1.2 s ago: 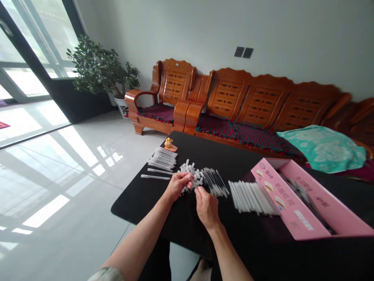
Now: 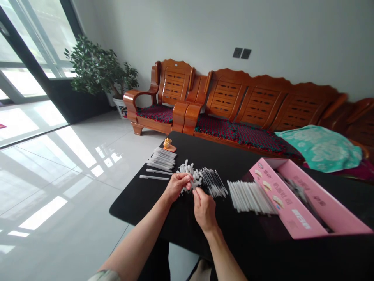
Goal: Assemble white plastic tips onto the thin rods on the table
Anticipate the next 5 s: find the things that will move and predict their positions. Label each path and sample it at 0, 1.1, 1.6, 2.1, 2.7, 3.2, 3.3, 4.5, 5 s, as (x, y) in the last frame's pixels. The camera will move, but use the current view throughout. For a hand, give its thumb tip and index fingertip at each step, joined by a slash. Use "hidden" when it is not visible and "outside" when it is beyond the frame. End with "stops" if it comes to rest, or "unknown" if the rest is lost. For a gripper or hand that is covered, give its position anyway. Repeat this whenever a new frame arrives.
translucent white pen barrel: (192, 187) (241, 191) hidden hidden hidden hidden hidden hidden hidden
translucent white pen barrel: (154, 177) (154, 177) (154, 177) (153, 179) (184, 188) (198, 187) (190, 186) (195, 184) (196, 184)
left hand: (190, 176)/(192, 179) (189, 177)/(189, 175) (170, 179)/(173, 177) (170, 177)/(176, 175) (198, 186)/(204, 178) (202, 190)/(206, 182) (197, 184)/(197, 186) (190, 172)/(191, 178) (190, 172)/(191, 177)
right hand: (194, 190)/(190, 195) (239, 187)/(239, 188) (229, 191)/(228, 190) (229, 191)/(227, 190) (211, 194)/(210, 187) (210, 194)/(208, 191) (218, 193)/(215, 189) (205, 194)/(205, 192) (205, 194)/(205, 193)

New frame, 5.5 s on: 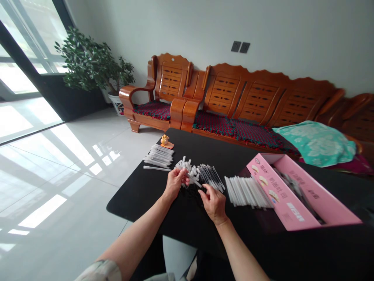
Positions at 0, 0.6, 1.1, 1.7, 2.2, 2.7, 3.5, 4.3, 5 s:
translucent white pen barrel: (191, 180) (191, 180) (191, 179) (191, 179) (190, 179) (181, 171) (178, 170) (193, 190) (192, 183)
thin pen refill: hidden hidden hidden hidden hidden (198, 184) (218, 179) hidden hidden
left hand: (187, 169)/(188, 173) (187, 169)/(188, 174) (189, 169)/(189, 173) (187, 168)/(187, 173) (187, 169)/(187, 173) (183, 166)/(183, 171) (178, 165)/(181, 168) (189, 175)/(192, 176) (181, 168)/(185, 170)
right hand: (202, 190)/(202, 187) (202, 190)/(202, 188) (202, 190)/(202, 188) (202, 190)/(201, 188) (204, 190)/(201, 189) (202, 188)/(203, 185) (221, 185)/(221, 185) (194, 186)/(188, 192) (196, 190)/(191, 192)

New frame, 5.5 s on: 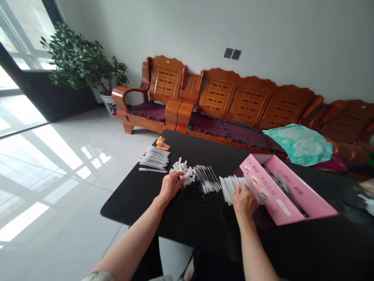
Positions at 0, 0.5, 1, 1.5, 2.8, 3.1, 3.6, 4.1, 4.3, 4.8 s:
translucent white pen barrel: (153, 170) (153, 170) (151, 173) (166, 174) (186, 179) stops
left hand: (185, 179)/(185, 176) (176, 172)/(178, 171) (166, 174)/(168, 173) (180, 174)/(183, 174) (182, 170)/(184, 174) stops
right hand: (239, 185)/(239, 187) (217, 182)/(216, 180) (216, 184)/(215, 183) (207, 185)/(205, 182) (199, 188)/(195, 187) stops

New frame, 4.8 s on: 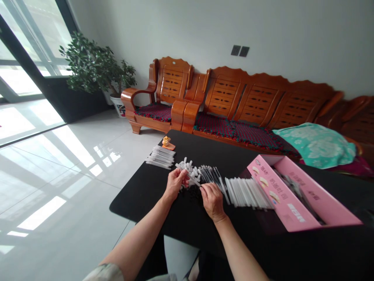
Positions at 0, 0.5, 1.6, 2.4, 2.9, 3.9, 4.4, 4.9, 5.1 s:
translucent white pen barrel: (191, 179) (190, 179) (181, 171) (181, 170) (190, 186) (189, 184) (190, 186) (230, 189) (242, 188)
thin pen refill: hidden hidden (200, 184) (218, 178) hidden hidden hidden hidden hidden
left hand: (188, 170)/(187, 174) (188, 170)/(187, 175) (182, 168)/(183, 172) (183, 169)/(185, 171) (187, 172)/(190, 174) (187, 173)/(190, 177) (186, 172)/(188, 175) (190, 177)/(190, 172) (190, 178)/(190, 174)
right hand: (202, 188)/(200, 187) (202, 188)/(201, 187) (202, 188)/(201, 187) (216, 185)/(215, 183) (193, 189)/(189, 192) (191, 188)/(188, 194) (192, 188)/(187, 194) (229, 190)/(228, 190) (241, 187)/(242, 189)

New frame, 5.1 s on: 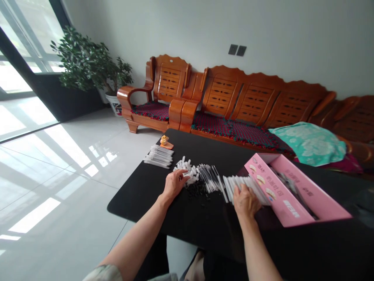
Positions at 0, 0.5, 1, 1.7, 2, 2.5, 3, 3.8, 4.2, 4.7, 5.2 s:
translucent white pen barrel: hidden hidden hidden hidden hidden (155, 170) (177, 174) (191, 178) stops
left hand: (189, 177)/(189, 173) (165, 169)/(169, 165) (165, 171)/(168, 168) (166, 171)/(169, 169) (166, 172)/(169, 169) (168, 172)/(170, 171) (195, 179)/(197, 180) (187, 169)/(190, 173) stops
right hand: (239, 185)/(240, 187) (221, 183)/(219, 182) (222, 183)/(221, 183) (223, 183)/(221, 184) (222, 183)/(221, 184) (222, 184)/(220, 183) (206, 187)/(203, 183) (204, 189)/(201, 184) (202, 189)/(199, 187) stops

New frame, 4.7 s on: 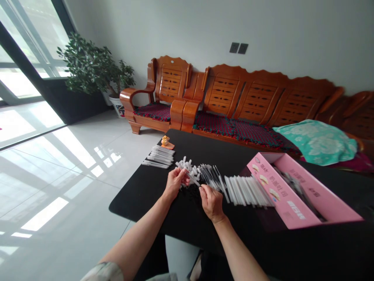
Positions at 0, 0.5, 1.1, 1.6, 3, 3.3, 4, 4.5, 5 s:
translucent white pen barrel: (191, 179) (190, 179) (190, 178) (190, 179) (181, 170) (180, 169) (168, 167) (179, 169) (185, 176)
thin pen refill: hidden hidden hidden hidden (198, 183) (204, 181) (221, 177) (221, 181) (193, 184)
left hand: (187, 169)/(188, 173) (188, 170)/(188, 174) (187, 169)/(188, 174) (188, 170)/(188, 174) (182, 167)/(183, 172) (180, 166)/(182, 171) (170, 163)/(173, 166) (183, 168)/(185, 170) (184, 169)/(188, 170)
right hand: (202, 189)/(199, 187) (201, 188)/(200, 188) (201, 188)/(200, 186) (201, 188)/(200, 187) (203, 187)/(203, 187) (206, 185)/(206, 184) (230, 188)/(228, 191) (221, 182)/(221, 185) (193, 186)/(193, 188)

